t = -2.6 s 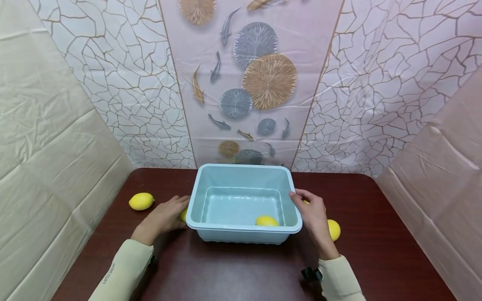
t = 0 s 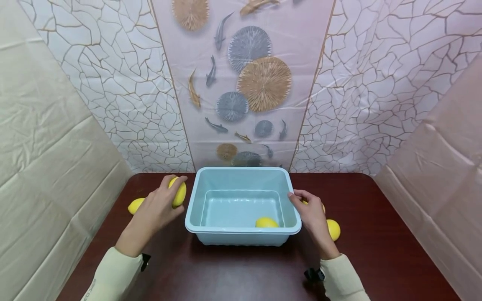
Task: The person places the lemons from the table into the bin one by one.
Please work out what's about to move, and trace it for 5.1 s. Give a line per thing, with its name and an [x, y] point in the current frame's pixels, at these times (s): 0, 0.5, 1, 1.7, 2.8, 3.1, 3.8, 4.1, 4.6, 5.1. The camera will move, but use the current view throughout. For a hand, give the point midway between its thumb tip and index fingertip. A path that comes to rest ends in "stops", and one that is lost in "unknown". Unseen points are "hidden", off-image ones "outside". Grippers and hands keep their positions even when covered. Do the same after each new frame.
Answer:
yellow lemon: [178, 191] [186, 190] [195, 184] [210, 188] [215, 209] [217, 211] [219, 221] stops
left hand: [189, 191] [200, 188] [211, 182] [219, 185] [224, 208] [225, 211] [223, 217] [222, 220] stops

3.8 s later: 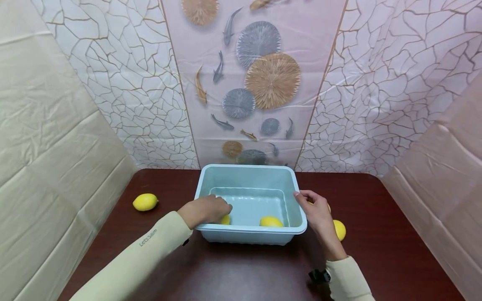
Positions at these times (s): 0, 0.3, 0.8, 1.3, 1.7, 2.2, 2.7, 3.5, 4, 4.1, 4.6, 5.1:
left hand: [227, 215] [227, 218] [227, 221] [226, 220] [228, 218] [228, 219] [238, 211] [205, 186] [204, 190] stops
right hand: [299, 192] [299, 193] [299, 193] [299, 193] [299, 193] [299, 193] [299, 192] [299, 193] [298, 192] [298, 192] [299, 192] [308, 184]

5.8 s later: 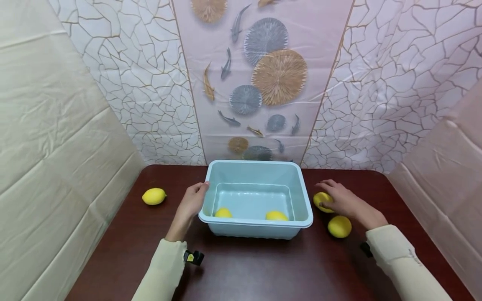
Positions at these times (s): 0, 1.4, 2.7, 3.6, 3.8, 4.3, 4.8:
yellow lemon: [324, 201] [324, 202] [326, 184] [312, 180] [308, 181] [295, 182] [283, 184]
right hand: [320, 194] [320, 202] [323, 182] [308, 178] [303, 179] [292, 181] [281, 183]

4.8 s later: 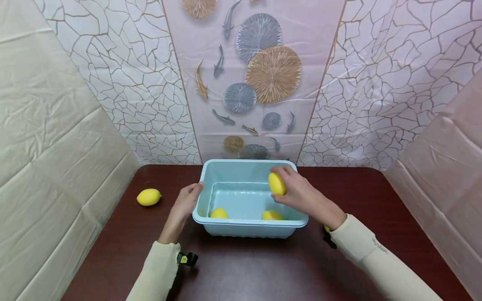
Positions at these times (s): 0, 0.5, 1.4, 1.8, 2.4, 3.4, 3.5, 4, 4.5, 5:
yellow lemon: [277, 184] [270, 188] [271, 202] [272, 204] [277, 208] stops
right hand: [276, 182] [272, 187] [271, 201] [273, 203] [270, 196] [292, 183] [294, 183] [312, 187] [324, 196] [328, 203]

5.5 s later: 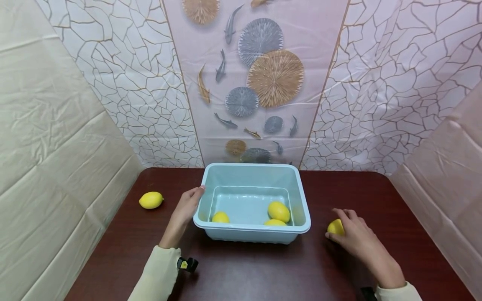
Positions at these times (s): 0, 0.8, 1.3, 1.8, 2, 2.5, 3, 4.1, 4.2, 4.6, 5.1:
yellow lemon: [337, 229] [336, 230] [338, 232] [338, 231] [339, 231] [338, 231] [337, 230] [338, 228] [338, 227] [334, 222] [331, 217]

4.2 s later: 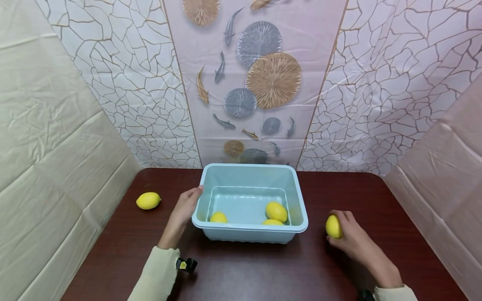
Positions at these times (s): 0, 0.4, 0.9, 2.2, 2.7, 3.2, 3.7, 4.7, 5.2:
yellow lemon: [334, 227] [331, 222] [328, 216] [301, 195] [290, 193] [277, 194] [272, 191] [269, 192] [269, 195]
right hand: [333, 225] [330, 219] [326, 212] [298, 194] [288, 192] [276, 193] [271, 191] [270, 194] [272, 197]

